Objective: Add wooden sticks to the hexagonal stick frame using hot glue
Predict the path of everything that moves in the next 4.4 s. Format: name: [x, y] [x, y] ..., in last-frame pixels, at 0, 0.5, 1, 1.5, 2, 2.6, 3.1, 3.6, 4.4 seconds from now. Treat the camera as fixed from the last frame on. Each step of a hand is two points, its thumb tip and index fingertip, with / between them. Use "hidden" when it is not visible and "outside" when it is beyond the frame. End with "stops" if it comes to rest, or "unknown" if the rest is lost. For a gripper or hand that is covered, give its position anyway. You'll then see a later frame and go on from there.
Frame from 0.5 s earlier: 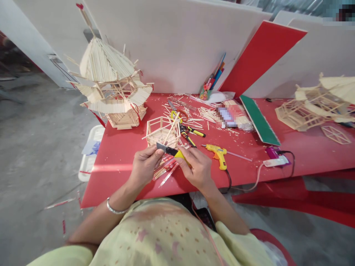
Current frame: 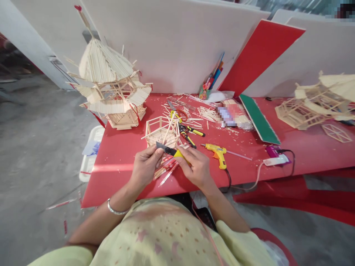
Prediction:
yellow utility knife: [175, 152] [177, 152] [188, 154] [209, 134] [178, 152] [177, 153] [178, 152] [213, 121] [209, 124]
long wooden stick: [169, 129] [169, 130] [153, 133] [180, 142] [172, 129] [172, 130] [171, 129] [168, 129] [176, 126]
left hand: [165, 148]/[164, 156] [166, 148]/[166, 152] [168, 149]/[165, 146] [171, 156]/[170, 153] [166, 147]/[167, 149] [167, 148]/[165, 153] [168, 149]/[166, 154] [162, 145]/[164, 144] [167, 142]/[169, 139]
right hand: [178, 158]/[175, 146] [179, 158]/[177, 147] [173, 159]/[175, 158] [193, 138]/[194, 134] [178, 156]/[178, 145] [178, 157]/[177, 146] [177, 158]/[178, 145] [212, 122]/[214, 124] [173, 145]/[169, 138]

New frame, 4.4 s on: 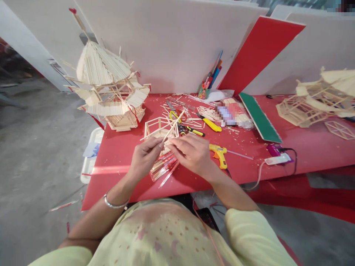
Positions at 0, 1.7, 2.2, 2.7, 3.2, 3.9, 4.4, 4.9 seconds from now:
long wooden stick: [173, 127] [163, 126] [161, 127] stops
left hand: [165, 144]/[167, 140] [145, 120]/[151, 122] [145, 120]/[146, 118] [145, 118]/[143, 119] stops
right hand: [171, 146]/[166, 139] [178, 134]/[176, 133] stops

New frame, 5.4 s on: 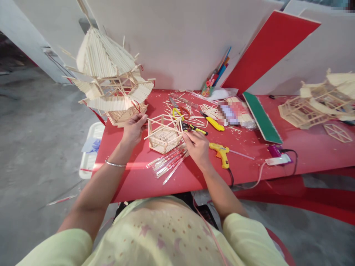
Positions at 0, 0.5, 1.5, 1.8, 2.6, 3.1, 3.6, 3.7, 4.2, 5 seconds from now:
left hand: [149, 115]/[145, 117] [148, 115]/[145, 117] [145, 121]/[143, 122] [145, 121]/[143, 121] [145, 121]/[142, 122] [145, 120]/[143, 121] [145, 120]/[143, 120] [145, 119]/[143, 119] [154, 127]/[159, 125] [161, 124]/[165, 128]

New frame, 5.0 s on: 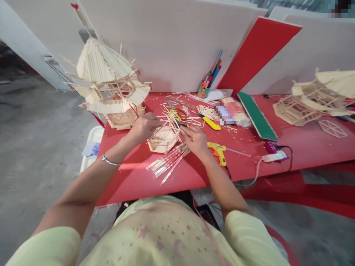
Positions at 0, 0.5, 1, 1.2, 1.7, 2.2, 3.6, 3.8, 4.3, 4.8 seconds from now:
yellow utility knife: [209, 122] [209, 122] [209, 122] [209, 122] [209, 122] [217, 108] hidden hidden [178, 134] [204, 144]
long wooden stick: [166, 123] [170, 122] [173, 125] [175, 123] [175, 106] [167, 100] [174, 98] [174, 101] [172, 103] [157, 106]
left hand: [158, 124]/[162, 128] [161, 123]/[163, 124] [169, 128]/[169, 128] [168, 126]/[168, 127] [166, 120]/[164, 120] [160, 115]/[160, 118] [169, 127]/[169, 126] [167, 126]/[167, 130] [165, 126]/[164, 133] [168, 123]/[166, 120]
right hand: [182, 132]/[179, 127] [184, 128]/[188, 114] [170, 128]/[168, 121] [184, 122]/[181, 112] [193, 126]/[192, 125] [214, 116]/[215, 113] [177, 133]/[176, 117] [177, 134]/[175, 117] [175, 137]/[175, 119] [169, 142]/[174, 140]

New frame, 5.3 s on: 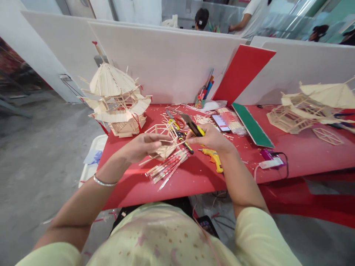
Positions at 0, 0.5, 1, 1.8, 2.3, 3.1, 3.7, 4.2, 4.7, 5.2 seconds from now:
yellow utility knife: [196, 129] [175, 141] [171, 142] [172, 144] [174, 144] [184, 145] [196, 126] [171, 146] stops
long wooden stick: [161, 152] [169, 120] [167, 120] [169, 121] [170, 122] [157, 128] [170, 131] [168, 126] stops
left hand: [162, 145]/[169, 142] [162, 137]/[162, 138] [161, 138]/[161, 141] [164, 140]/[160, 149] [167, 140]/[162, 148] [166, 139]/[165, 137] [165, 147]/[165, 145] [162, 146]/[163, 147] [163, 143]/[164, 148] [163, 143]/[162, 152]
right hand: [187, 142]/[188, 141] [179, 144]/[175, 133] [173, 146]/[171, 136] [173, 149]/[173, 138] [175, 150]/[175, 137] [171, 150]/[171, 150] [191, 133]/[187, 127] [174, 150]/[172, 139] [175, 150]/[170, 141] [174, 152]/[173, 139]

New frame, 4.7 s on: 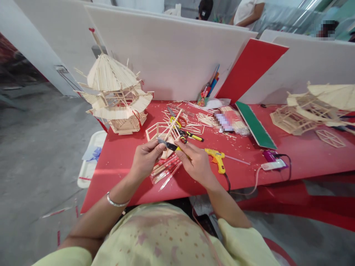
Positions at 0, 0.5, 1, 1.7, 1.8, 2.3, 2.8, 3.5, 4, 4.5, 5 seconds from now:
yellow utility knife: [174, 147] [175, 147] [175, 147] [184, 151] [185, 152] [178, 157] [194, 150] [178, 148] stops
long wooden stick: [173, 126] [174, 125] [173, 124] [156, 131] [156, 132] [153, 131] [158, 136] [177, 125] stops
left hand: [166, 144]/[166, 149] [166, 144]/[164, 153] [167, 143]/[165, 151] [164, 139]/[164, 139] [161, 139]/[164, 138] [157, 141]/[161, 148] [163, 152]/[160, 152] [168, 145]/[168, 146] [167, 147]/[168, 143] [165, 144]/[164, 151] [168, 143]/[168, 147]
right hand: [178, 151]/[173, 142] [177, 153]/[177, 140] [176, 155]/[178, 140] [167, 155]/[168, 155] [169, 154]/[170, 156] [171, 158]/[176, 165] [181, 153]/[183, 156] [179, 153]/[177, 144] [177, 151]/[175, 142] [175, 153]/[178, 140] [177, 151]/[178, 140]

